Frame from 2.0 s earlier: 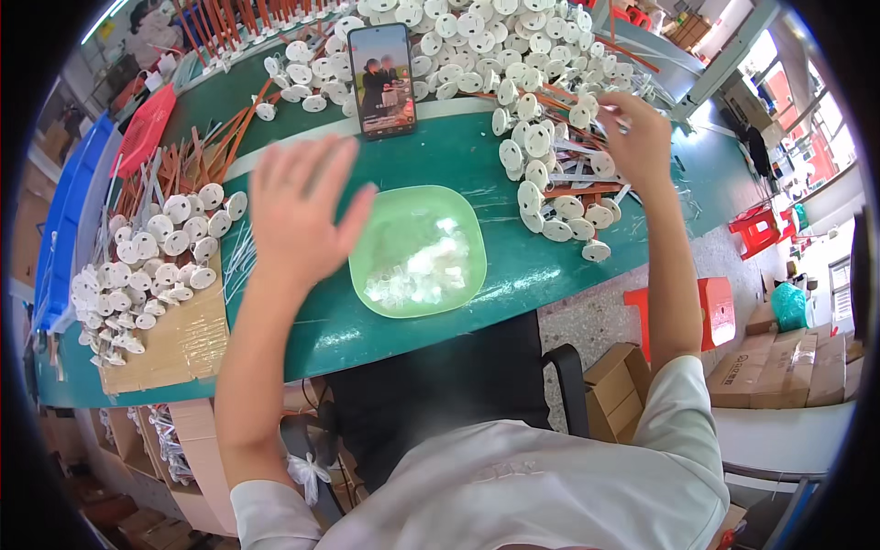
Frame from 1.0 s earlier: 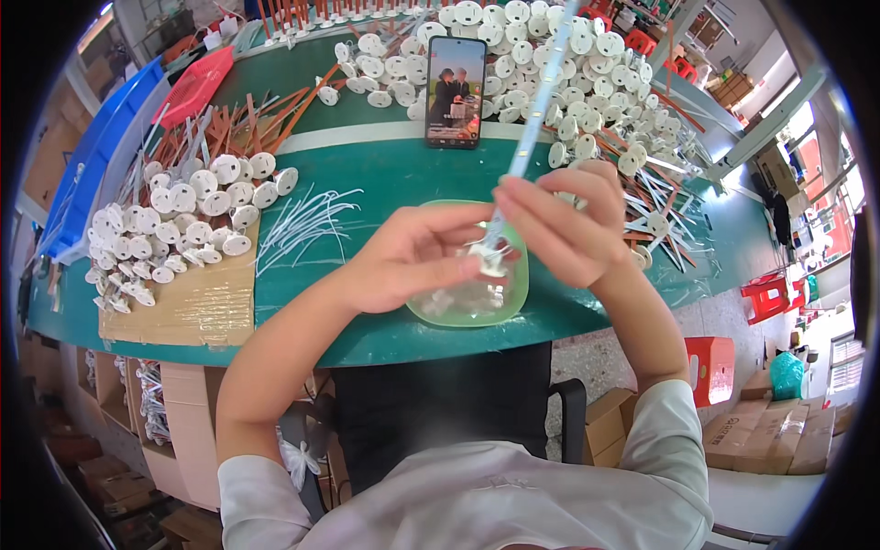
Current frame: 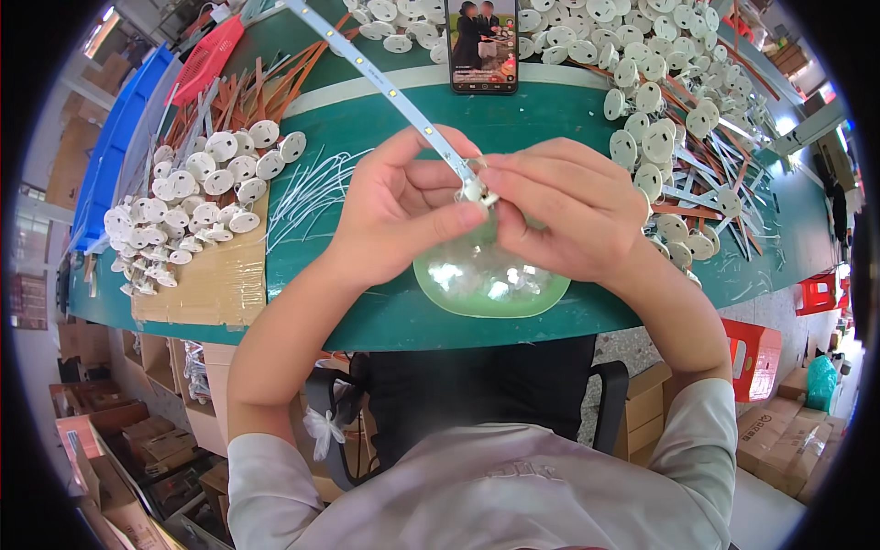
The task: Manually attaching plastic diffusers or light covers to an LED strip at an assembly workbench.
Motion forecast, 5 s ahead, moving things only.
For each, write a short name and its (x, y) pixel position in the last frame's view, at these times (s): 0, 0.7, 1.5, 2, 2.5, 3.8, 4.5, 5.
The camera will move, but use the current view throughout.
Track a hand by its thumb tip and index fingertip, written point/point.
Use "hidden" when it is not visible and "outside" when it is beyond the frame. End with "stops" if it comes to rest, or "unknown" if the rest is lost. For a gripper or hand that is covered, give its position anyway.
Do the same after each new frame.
LED strip with round white base: (389, 92) (394, 95) (64, 232) (44, 255) hidden hidden hidden hidden
LED strip with round white base: hidden hidden hidden hidden hidden (646, 219) (411, 77) (389, 44)
left hand: (474, 214)/(470, 146) (475, 209)/(471, 142) (76, 171)/(73, 168) (207, 42)/(208, 37) (379, 88)/(373, 92) (417, 139)/(436, 162) (455, 187)/(479, 138) (430, 163)/(468, 120)
right hand: (511, 189)/(492, 171) (510, 194)/(509, 170) (500, 193)/(487, 185) (494, 209)/(481, 200) (744, 207)/(760, 175) (633, 211)/(665, 183) (488, 183)/(483, 171) (475, 170)/(460, 154)

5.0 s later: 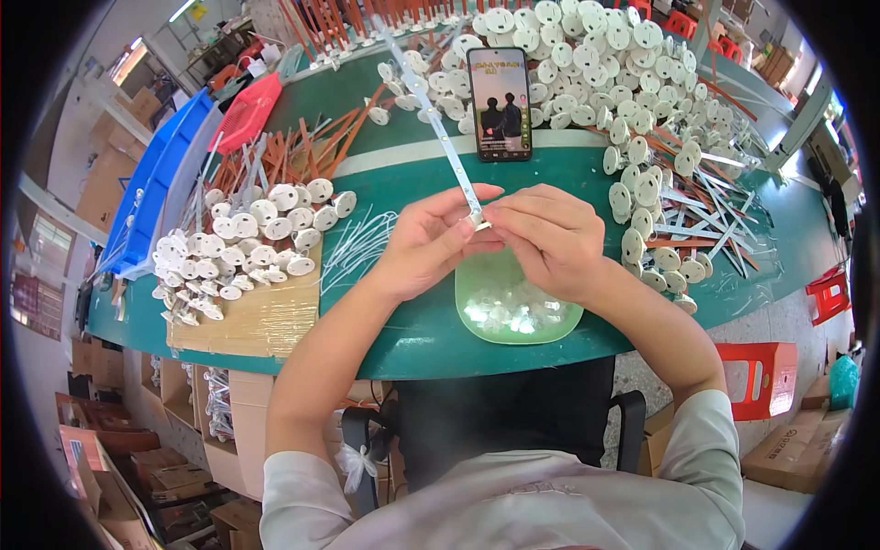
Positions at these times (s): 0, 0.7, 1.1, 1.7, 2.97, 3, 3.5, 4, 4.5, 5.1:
LED strip with round white base: (436, 126) (365, 128) (363, 127) (372, 132) (387, 130) (386, 129) (386, 127) (384, 129) (368, 131) (357, 196)
left hand: (470, 221)/(496, 186) (430, 168)/(445, 162) (440, 179)/(447, 165) (434, 179)/(443, 168) (443, 182)/(451, 172) (444, 183)/(451, 172) (450, 182)/(453, 172) (445, 185)/(450, 175) (457, 196)/(453, 173) (483, 228)/(472, 187)
right hand: (504, 226)/(493, 213) (510, 129)/(529, 117) (501, 122)/(521, 110) (500, 139)/(520, 111) (497, 140)/(521, 102) (498, 136)/(523, 102) (516, 111)/(526, 110) (518, 107)/(520, 113) (465, 169)/(466, 151) (516, 290)/(511, 286)

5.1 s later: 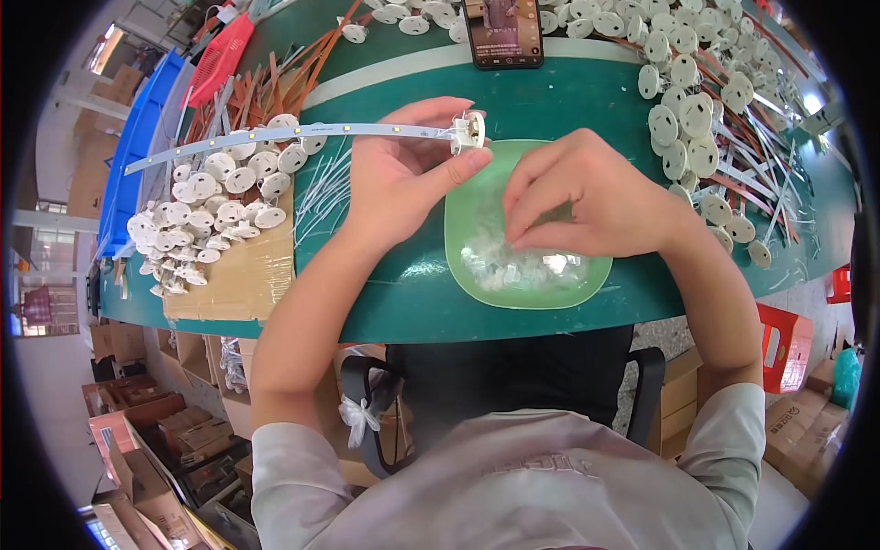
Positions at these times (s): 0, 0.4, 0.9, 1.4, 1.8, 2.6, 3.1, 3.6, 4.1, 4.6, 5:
LED strip with round white base: (314, 131) (316, 136) (312, 136) (308, 143) (315, 167) (302, 162) (295, 172) (293, 179) (328, 168) (332, 172) (346, 169)
left hand: (483, 157)/(468, 104) (488, 164)/(473, 107) (477, 169)/(468, 108) (486, 185)/(480, 118) (518, 248)/(535, 175) (503, 232)/(515, 168) (508, 219)/(507, 159) (501, 218)/(505, 157) (475, 205)/(455, 95) (490, 218)/(475, 112) (488, 244)/(484, 124)
right hand: (527, 241)/(520, 235) (516, 240)/(521, 235) (500, 171)/(497, 188) (519, 147)/(522, 142) (524, 142)/(526, 145) (523, 148)/(515, 138) (525, 143)/(518, 131) (534, 143)/(532, 138) (531, 170)/(531, 166) (523, 180)/(522, 173) (513, 196)/(524, 198)

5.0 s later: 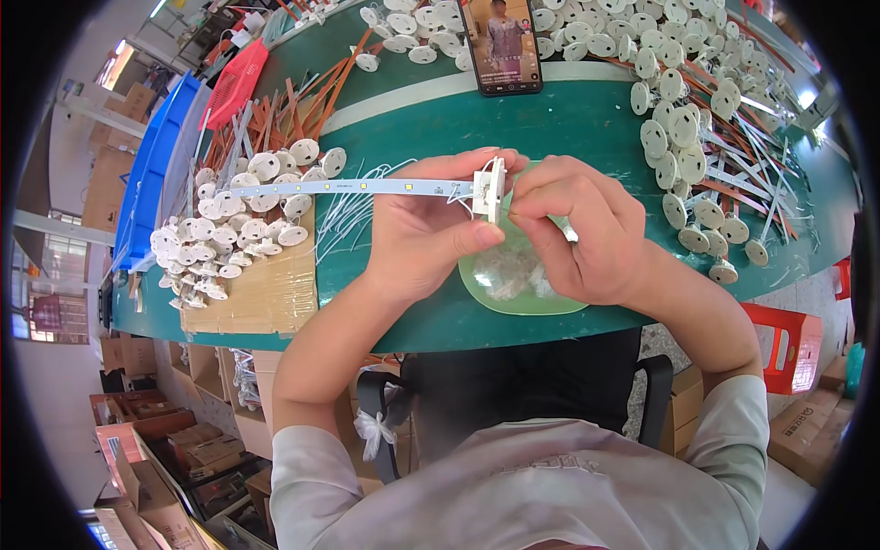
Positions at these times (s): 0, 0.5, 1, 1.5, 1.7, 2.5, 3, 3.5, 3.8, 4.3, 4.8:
LED strip with round white base: (369, 186) (372, 190) (307, 70) hidden hidden hidden hidden hidden hidden hidden hidden
LED strip with round white base: (766, 219) (766, 219) (766, 219) (766, 219) (766, 219) (777, 203) (787, 218) (404, 60) (434, 92) (421, 96) (364, 87)
left hand: (494, 250)/(486, 145) (500, 242)/(487, 164) (372, 106)/(353, 62) (207, 147)/(193, 163) (416, 105)/(404, 119) (466, 140)/(461, 135) (483, 160)/(485, 157) (487, 176)/(496, 123) (492, 199)/(505, 135) (503, 192)/(505, 130) (489, 155)/(477, 105)
right hand: (515, 208)/(523, 207) (522, 209)/(524, 208) (529, 175)/(566, 161) (504, 205)/(514, 181) (496, 213)/(515, 197) (746, 248)/(756, 232) (726, 217)/(746, 220) (516, 182)/(496, 165) (528, 188)/(505, 169) (539, 168)/(524, 157) (543, 269)/(538, 230)

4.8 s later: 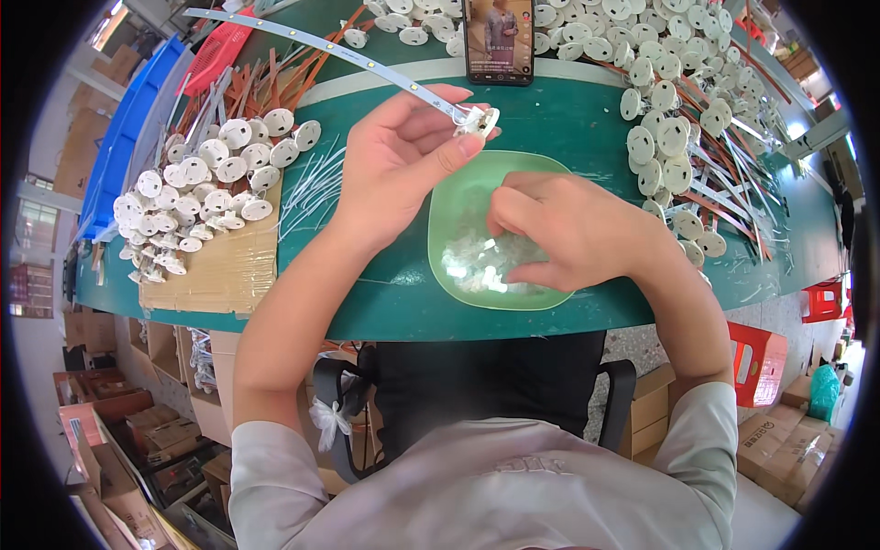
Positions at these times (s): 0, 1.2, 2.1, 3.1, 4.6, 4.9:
LED strip with round white base: (351, 56) (345, 82) (375, 114) (381, 108) stops
left hand: (473, 140)/(466, 88) (463, 146)/(456, 103) (467, 170)/(457, 124) (487, 166)/(472, 115) (487, 156)/(476, 112) (483, 148)/(470, 109)
right hand: (514, 263)/(514, 223) (505, 177)/(501, 163) (508, 179)/(497, 168) (512, 169)/(516, 158) (525, 153)/(524, 145) (522, 156)/(524, 147)

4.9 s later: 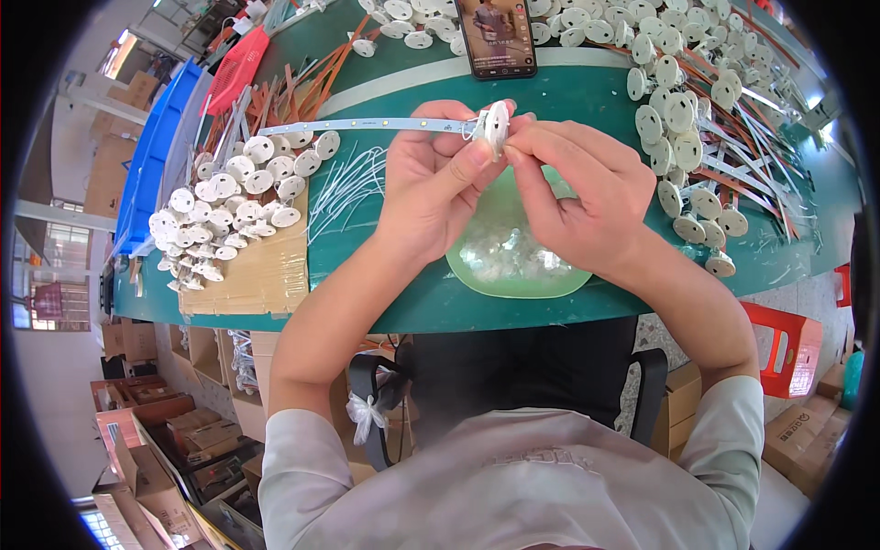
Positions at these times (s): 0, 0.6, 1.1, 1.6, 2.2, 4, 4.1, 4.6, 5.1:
LED strip with round white base: (382, 124) (379, 115) (382, 118) (372, 110) (365, 114) (172, 109) hidden hidden hidden
left hand: (481, 145)/(466, 108) (483, 150)/(469, 111) (475, 149)/(465, 111) (484, 156)/(470, 117) (482, 165)/(468, 125) (189, 125)/(177, 131) (272, 77)/(267, 77) (424, 113)/(418, 118) (445, 123)/(437, 124)
right hand: (521, 148)/(519, 139) (517, 150)/(515, 140) (516, 153)/(512, 146) (512, 158)/(512, 156) (512, 159)/(512, 160) (509, 174)/(503, 169) (504, 181)/(499, 174) (538, 164)/(540, 166) (738, 66)/(744, 63)

